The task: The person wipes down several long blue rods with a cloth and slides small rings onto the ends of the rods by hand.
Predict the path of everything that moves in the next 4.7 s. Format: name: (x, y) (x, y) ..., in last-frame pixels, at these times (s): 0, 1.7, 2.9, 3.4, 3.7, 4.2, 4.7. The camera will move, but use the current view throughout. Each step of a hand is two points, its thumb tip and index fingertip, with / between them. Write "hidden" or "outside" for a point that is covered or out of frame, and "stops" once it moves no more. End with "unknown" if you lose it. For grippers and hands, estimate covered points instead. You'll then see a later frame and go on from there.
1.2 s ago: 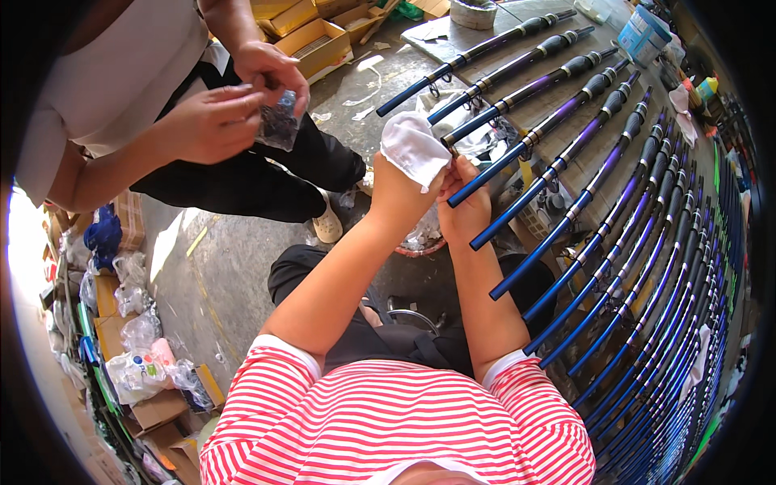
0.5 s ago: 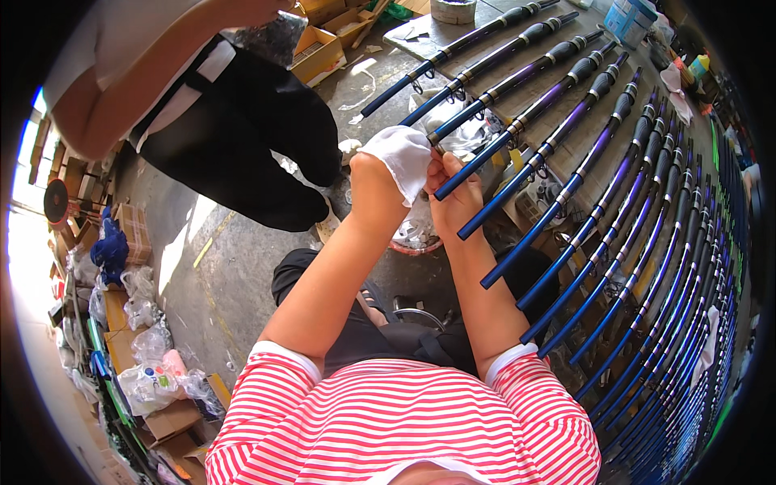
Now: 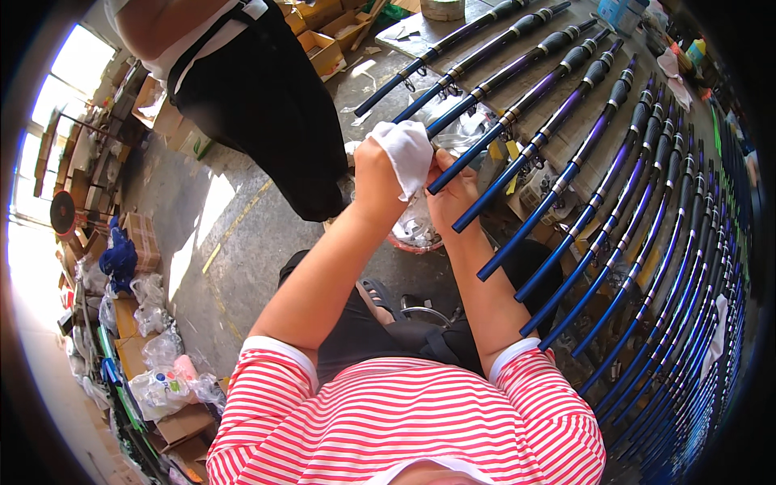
white wiping cloth: (407, 153) (403, 156) (373, 226) (371, 217) (326, 221) (314, 247) (313, 251)
blue telescopic fishing rod: (509, 72) (503, 74) (468, 107) (468, 109) (462, 110) (458, 116) (454, 119)
left hand: (421, 152)/(424, 138) (413, 160)/(418, 156) (370, 238)/(367, 225) (353, 222)/(347, 207) (330, 243)/(324, 230) (311, 268)/(305, 257) (307, 271)/(301, 261)
right hand: (444, 152)/(432, 153) (446, 161)/(429, 147) (374, 231)/(369, 226) (387, 214)/(366, 209) (337, 229)/(325, 226) (318, 237)/(316, 244) (316, 240)/(313, 246)

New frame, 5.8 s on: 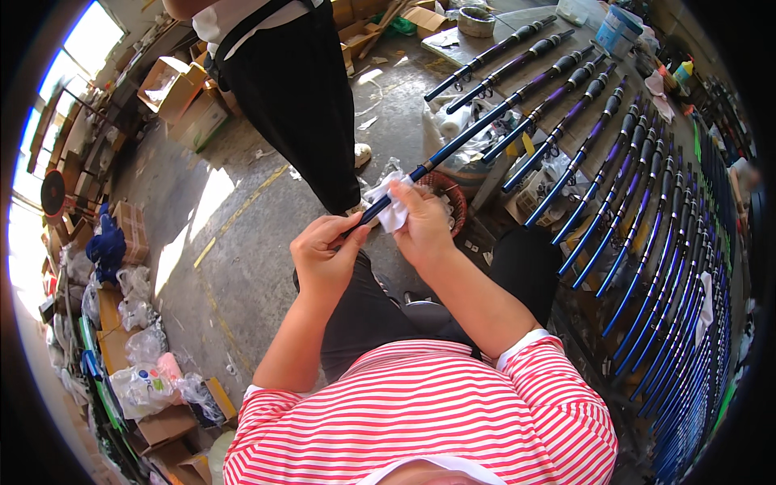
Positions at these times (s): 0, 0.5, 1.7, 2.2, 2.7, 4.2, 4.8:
white wiping cloth: (389, 201) (415, 173) (455, 163) (489, 135) (461, 168) (439, 240) hidden
blue telescopic fishing rod: (495, 115) (446, 146) (485, 121) (523, 88) (535, 90) stops
left hand: (360, 230)/(358, 217) (302, 277)/(295, 265) (331, 245)/(333, 235) (445, 136)/(463, 131) (417, 170)/(435, 177) (442, 245)/(444, 246) (465, 265)/(464, 268)
right hand: (397, 183)/(394, 185) (426, 156)/(424, 154) (474, 154)/(471, 158) (492, 134)/(490, 135) (470, 165)/(463, 164) (669, 257)/(677, 263) (507, 321)/(517, 331)

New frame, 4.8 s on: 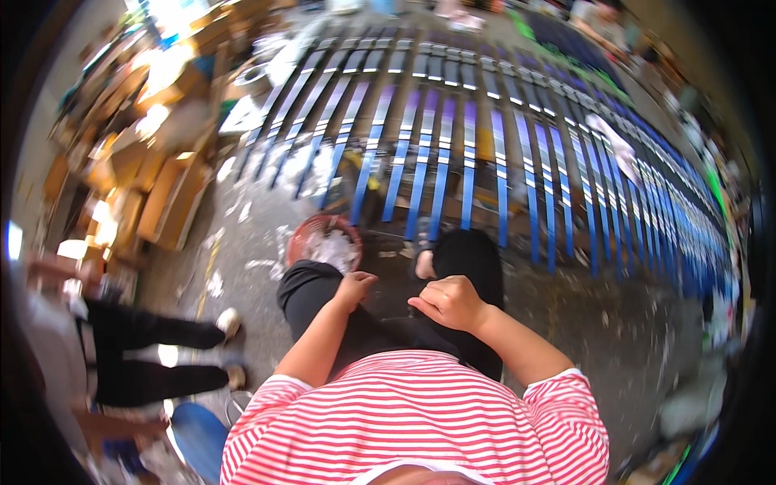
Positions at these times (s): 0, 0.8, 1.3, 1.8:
left hand: (374, 277)/(376, 280) (331, 311)/(329, 314) (338, 309)/(338, 306) (334, 310)/(337, 307)
right hand: (415, 302)/(433, 303) (369, 312)/(369, 304) stops

